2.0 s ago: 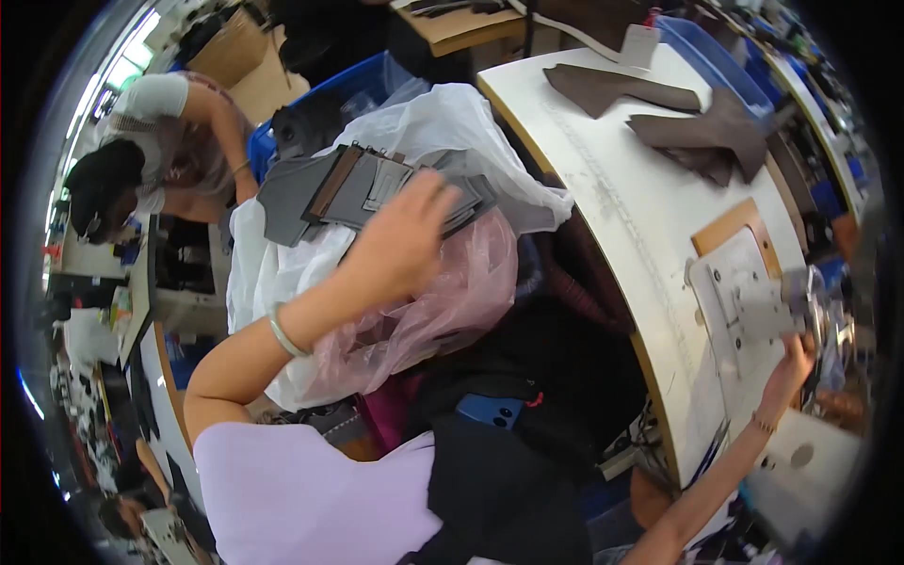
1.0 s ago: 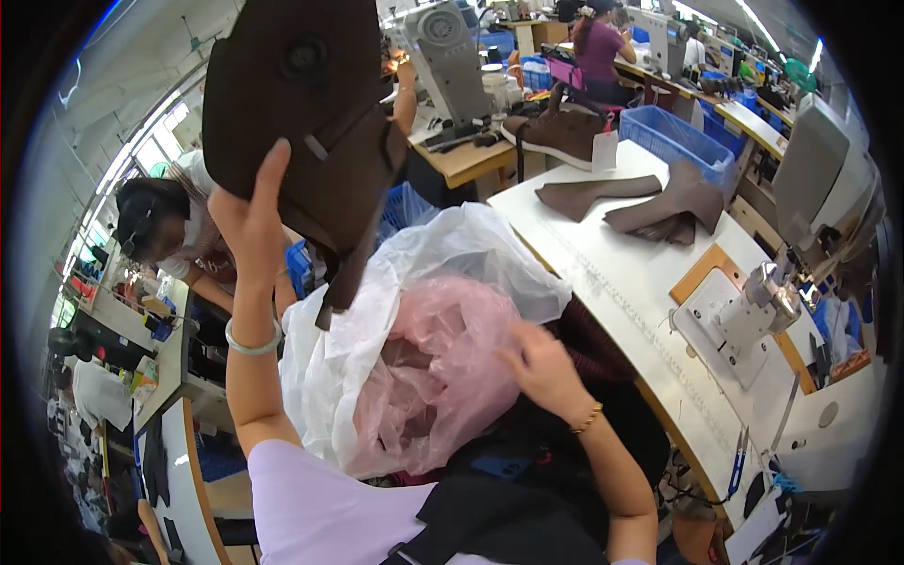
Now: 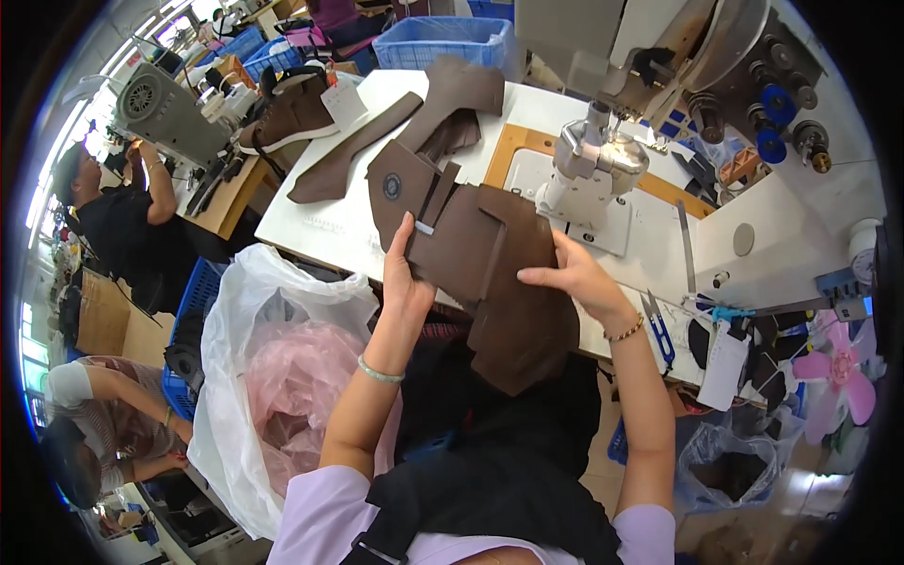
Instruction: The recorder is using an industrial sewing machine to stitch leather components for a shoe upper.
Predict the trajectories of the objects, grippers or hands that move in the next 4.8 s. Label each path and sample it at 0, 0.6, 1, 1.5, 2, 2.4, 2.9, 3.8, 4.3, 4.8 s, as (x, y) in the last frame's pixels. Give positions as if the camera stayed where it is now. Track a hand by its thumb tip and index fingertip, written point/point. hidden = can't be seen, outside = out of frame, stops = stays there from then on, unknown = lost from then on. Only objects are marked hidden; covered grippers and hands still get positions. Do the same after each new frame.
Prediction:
stack of brown leather shoe uppers: (477, 254) (463, 249) (454, 250) (479, 259) (471, 265) (433, 234) (450, 266) (531, 287) (547, 268) (549, 272)
left hand: (408, 212)/(421, 207) (358, 226)/(402, 215) (376, 213)/(393, 204) (441, 241)/(462, 232) (438, 245)/(441, 229) (431, 264)/(422, 235) (432, 307)/(428, 265) (541, 303)/(517, 271) (564, 298)/(546, 283) (560, 289)/(553, 289)
right hand: (523, 273)/(517, 232) (524, 263)/(517, 228) (513, 269)/(505, 227) (505, 257)/(508, 217) (505, 267)/(508, 226) (554, 245)/(530, 227) (528, 241)/(512, 211) (568, 268)/(570, 242) (572, 241)/(570, 220) (613, 274)/(632, 250)

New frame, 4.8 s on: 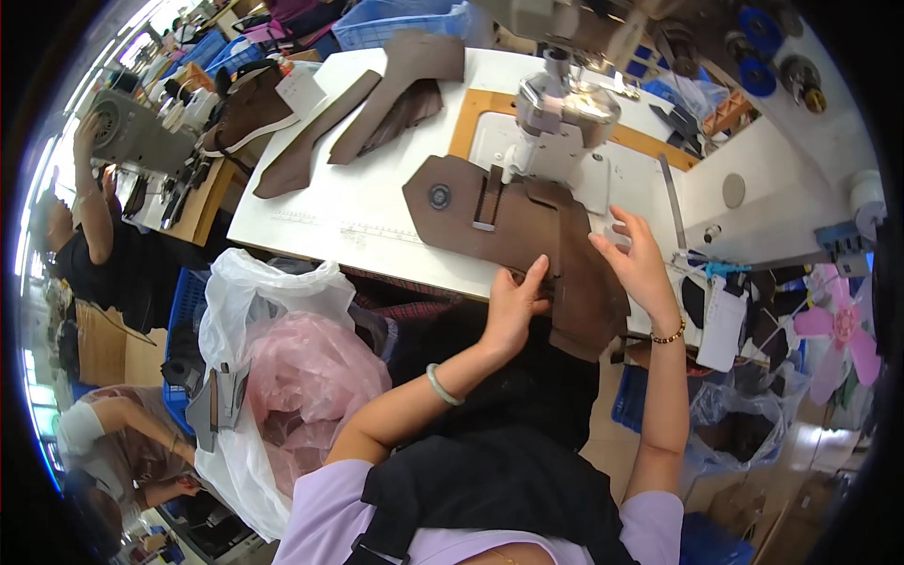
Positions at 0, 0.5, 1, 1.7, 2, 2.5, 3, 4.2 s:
left hand: (539, 254)/(533, 256) (493, 347)/(490, 337) (514, 322)/(518, 309) (514, 329)/(520, 325) (468, 318)/(470, 315) (522, 332)/(519, 330) (518, 326)/(515, 325) (399, 90)/(381, 77)
right hand: (595, 235)/(614, 208) (653, 264)/(651, 245) (561, 172)/(570, 124) (586, 173)/(594, 142) (590, 176)/(590, 151) (586, 173)/(585, 143) (590, 197)/(595, 157) (571, 159)/(579, 125)

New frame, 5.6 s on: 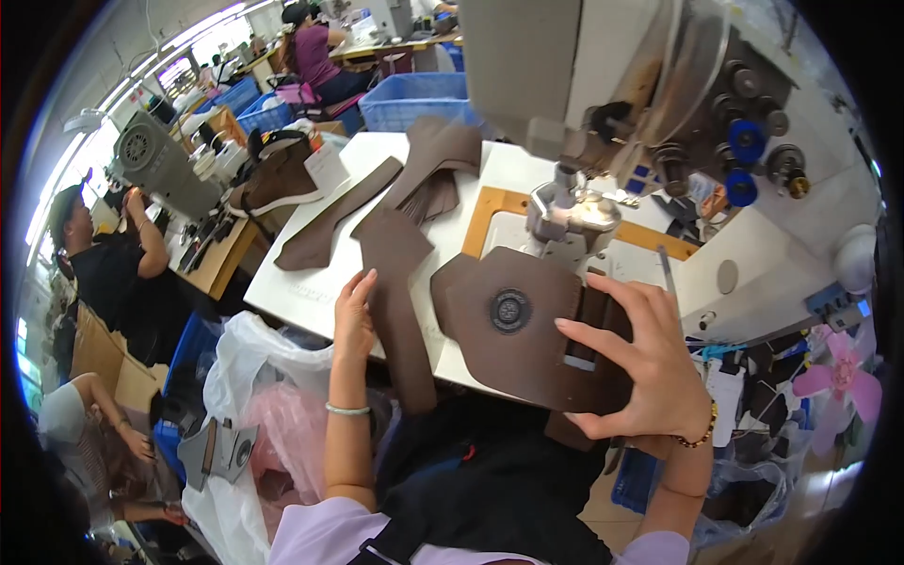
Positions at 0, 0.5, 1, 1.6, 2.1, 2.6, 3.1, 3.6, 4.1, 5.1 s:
brown leather shoe upper with round emblem: (551, 332) (528, 319) (544, 339) (527, 335) (542, 338) (596, 277) (619, 272) (623, 272) (633, 272) (617, 275)
curved brown leather panel: (395, 282) (390, 330) (435, 324) (437, 318) (446, 314) (524, 291) (534, 281) (543, 289) (549, 279) (503, 283)
left hand: (373, 274)/(369, 272) (381, 285)/(402, 276) (409, 296)/(426, 287) (408, 299)/(425, 284) (419, 310)/(434, 292) (491, 265)/(510, 253) (514, 293)/(521, 271) (482, 294)/(479, 283) (546, 248)/(538, 201) (502, 236)/(499, 216)
right hand: (581, 404)/(572, 326) (575, 369)/(565, 300) (655, 397)/(658, 382) (537, 388)/(543, 322) (550, 415)/(543, 334) (623, 326)/(611, 273) (653, 290)/(626, 250) (617, 295)/(570, 252) (622, 289)/(581, 250) (618, 285)/(596, 257)

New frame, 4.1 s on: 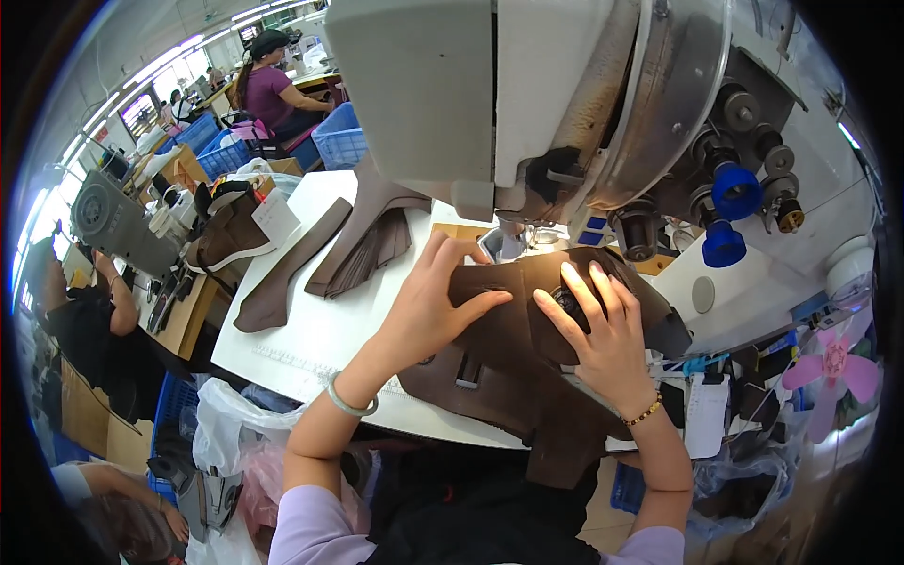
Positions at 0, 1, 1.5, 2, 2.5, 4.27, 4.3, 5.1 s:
curved brown leather panel: (506, 332) (460, 334) (460, 354) (484, 349) (490, 339) (494, 322) (494, 320) (503, 316)
left hand: (501, 298)/(485, 250) (451, 290)/(446, 269) (463, 297)/(459, 283) (487, 290)/(476, 268) (495, 290)/(477, 267) (512, 255)/(514, 235) (512, 255)/(514, 236) (445, 312)/(458, 282)
right hand: (588, 327)/(539, 294) (583, 325)/(557, 300) (586, 329)/(577, 315) (582, 327)/(572, 319) (579, 327)/(570, 323) (589, 315)/(581, 300) (588, 314)/(581, 299) (640, 382)/(641, 357)

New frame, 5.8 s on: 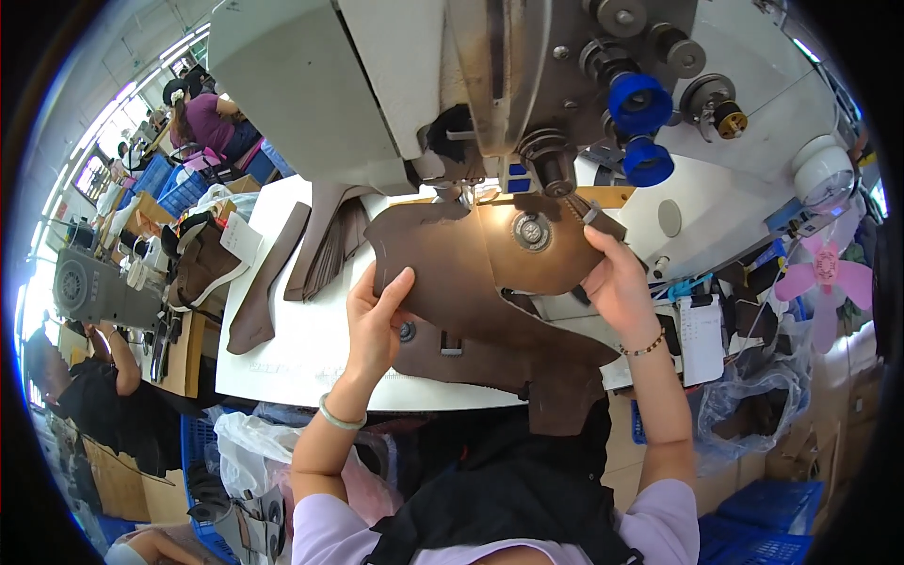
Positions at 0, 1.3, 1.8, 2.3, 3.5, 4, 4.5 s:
brown leather shoe upper with round emblem: (554, 247) (572, 293) (562, 318) (579, 299) (597, 328) (562, 347) (513, 313)
curved brown leather panel: (452, 290) (385, 316) stops
left hand: (398, 273)/(408, 258) (342, 305)/(326, 290) (447, 359)/(446, 332) (443, 362)/(445, 341) (508, 352)/(533, 342) (504, 346)/(502, 312) (473, 339)/(463, 322)
right hand: (595, 225)/(572, 214) (597, 308)/(597, 273) (541, 370)/(543, 356) (582, 347)/(605, 292) (646, 361)/(608, 297) (635, 354)/(584, 288) (581, 301)/(555, 262)

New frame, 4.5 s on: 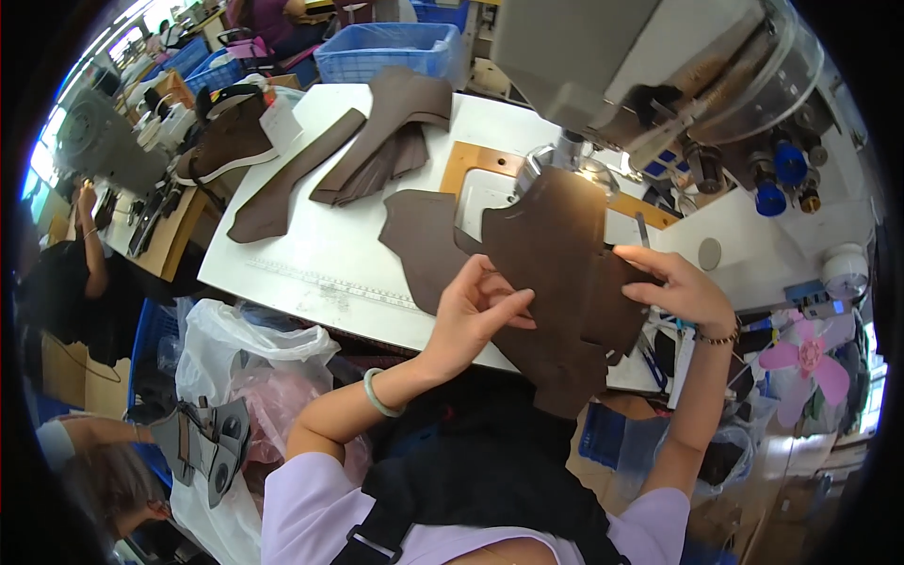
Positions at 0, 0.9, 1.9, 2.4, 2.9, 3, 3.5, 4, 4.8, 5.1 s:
brown leather shoe upper with round emblem: (568, 282) (537, 316) (537, 316) (548, 318) (558, 311) (555, 313) (571, 345) (594, 349) (644, 328) (620, 316)
curved brown leather panel: (428, 254) (428, 254) (428, 254) (428, 254) (428, 254) (428, 254) (428, 254) (428, 254) (428, 254) (444, 267)
left hand: (526, 295)/(517, 275) (476, 275)/(473, 248) (442, 265)/(451, 252) (446, 280)/(453, 263) (428, 290)/(443, 269) (425, 299)/(440, 277) (423, 385)/(463, 356) (481, 423)/(517, 385) (450, 238)/(452, 221) (424, 210)/(413, 182)
right hand: (628, 293)/(612, 251) (601, 283)/(581, 245) (636, 339)/(629, 352) (650, 336)/(649, 321) (648, 337)/(649, 312) (648, 337)/(650, 311) (660, 342)/(672, 310) (673, 297)/(665, 285) (675, 273)/(660, 263) (635, 242)/(630, 236)

